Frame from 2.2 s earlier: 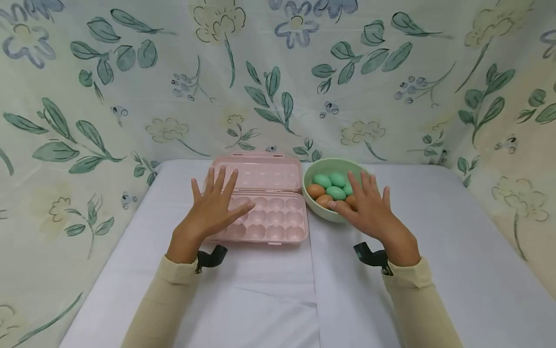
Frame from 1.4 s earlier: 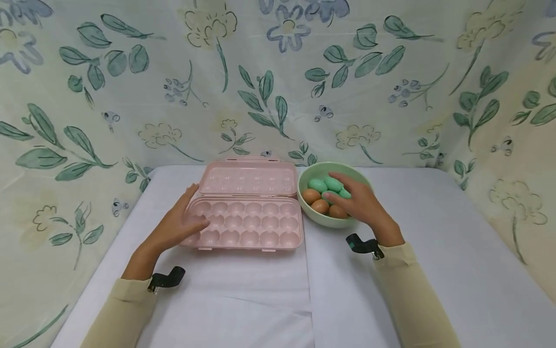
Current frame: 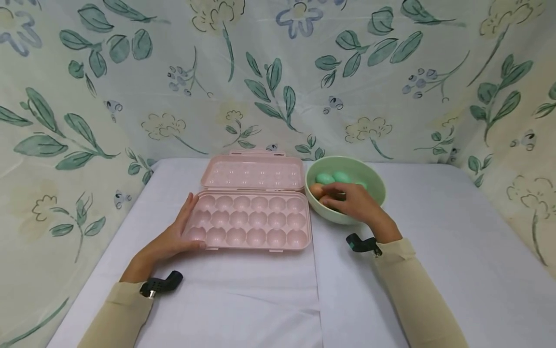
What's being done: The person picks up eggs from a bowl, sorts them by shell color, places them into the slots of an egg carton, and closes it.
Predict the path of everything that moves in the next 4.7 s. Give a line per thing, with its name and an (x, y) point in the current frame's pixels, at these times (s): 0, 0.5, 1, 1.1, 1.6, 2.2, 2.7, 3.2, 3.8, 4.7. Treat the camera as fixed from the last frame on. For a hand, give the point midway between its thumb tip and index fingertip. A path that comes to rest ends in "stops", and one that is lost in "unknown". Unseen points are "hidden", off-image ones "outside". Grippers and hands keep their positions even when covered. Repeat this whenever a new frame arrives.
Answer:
brown egg: (327, 201) (327, 200) (327, 202) (327, 202) (326, 202) (326, 198) (328, 195) (329, 191) (319, 188) (304, 201)
right hand: (327, 197) (327, 198) (329, 199) (329, 200) (327, 200) (327, 194) (331, 190) (333, 185) (325, 184) (310, 197)

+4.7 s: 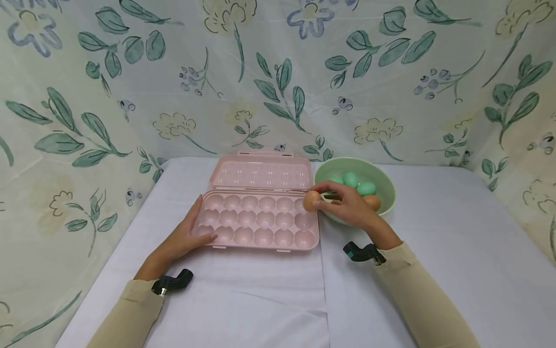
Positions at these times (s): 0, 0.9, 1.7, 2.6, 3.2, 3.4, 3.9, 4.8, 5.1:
brown egg: (312, 201) (310, 209) (303, 218) stops
brown egg: (332, 193) (332, 193) (332, 193) (332, 193) (332, 193) (332, 193) (339, 202) (339, 201) (344, 201)
right hand: (318, 198) (313, 207) (310, 215) (322, 202) (335, 193) (337, 194) (338, 196) (334, 202) (334, 203)

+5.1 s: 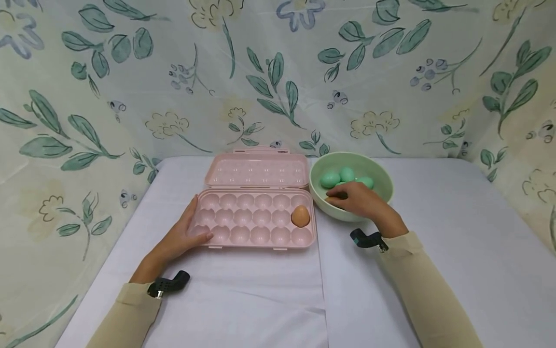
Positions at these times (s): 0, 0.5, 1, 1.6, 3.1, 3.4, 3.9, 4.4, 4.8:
brown egg: (334, 200) (334, 200) (331, 199) (329, 197) (326, 188) (318, 189) (300, 193) (287, 197) (283, 201)
right hand: (331, 199) (332, 199) (331, 197) (331, 196) (328, 185) (322, 187) (307, 188) (291, 194) (287, 198)

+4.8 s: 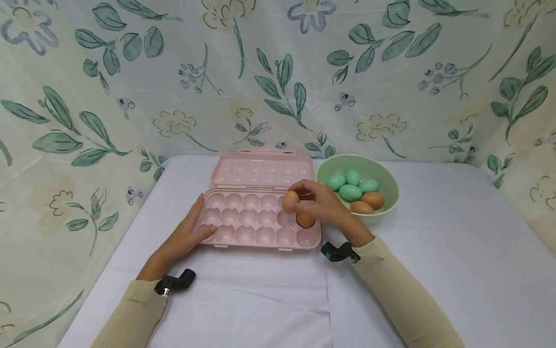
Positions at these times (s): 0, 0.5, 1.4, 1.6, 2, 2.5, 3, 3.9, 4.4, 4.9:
brown egg: (290, 202) (289, 206) (286, 214) stops
right hand: (293, 199) (291, 203) (288, 209) (288, 210) (288, 210) (293, 202) (305, 189) (345, 181) (361, 185) (366, 192)

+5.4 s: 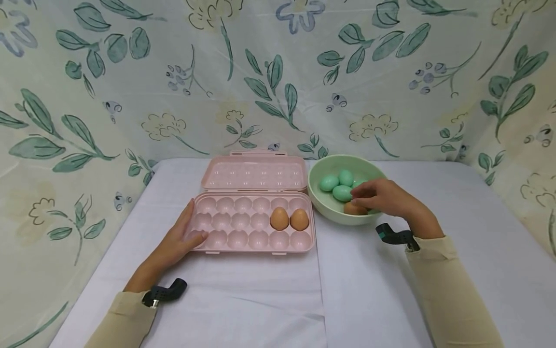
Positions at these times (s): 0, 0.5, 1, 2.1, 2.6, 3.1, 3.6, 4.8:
brown egg: (354, 208) (350, 208) (347, 209) (345, 207) (345, 202) (343, 195) (339, 189) (288, 187)
right hand: (356, 198) (349, 204) (344, 207) (344, 208) (344, 196) (345, 188) (341, 181) (291, 179)

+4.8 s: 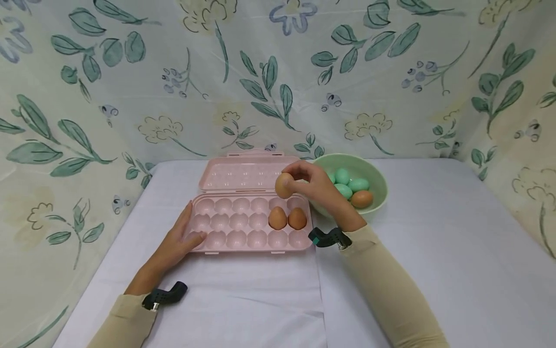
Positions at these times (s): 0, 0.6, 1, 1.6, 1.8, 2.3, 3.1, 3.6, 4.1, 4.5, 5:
brown egg: (285, 186) (270, 192) (264, 198) (259, 208) (259, 212) (259, 216) stops
right hand: (288, 178) (272, 185) (267, 191) (260, 204) (261, 207) (259, 209) (261, 209) (270, 202) (281, 194) (298, 187) (323, 184)

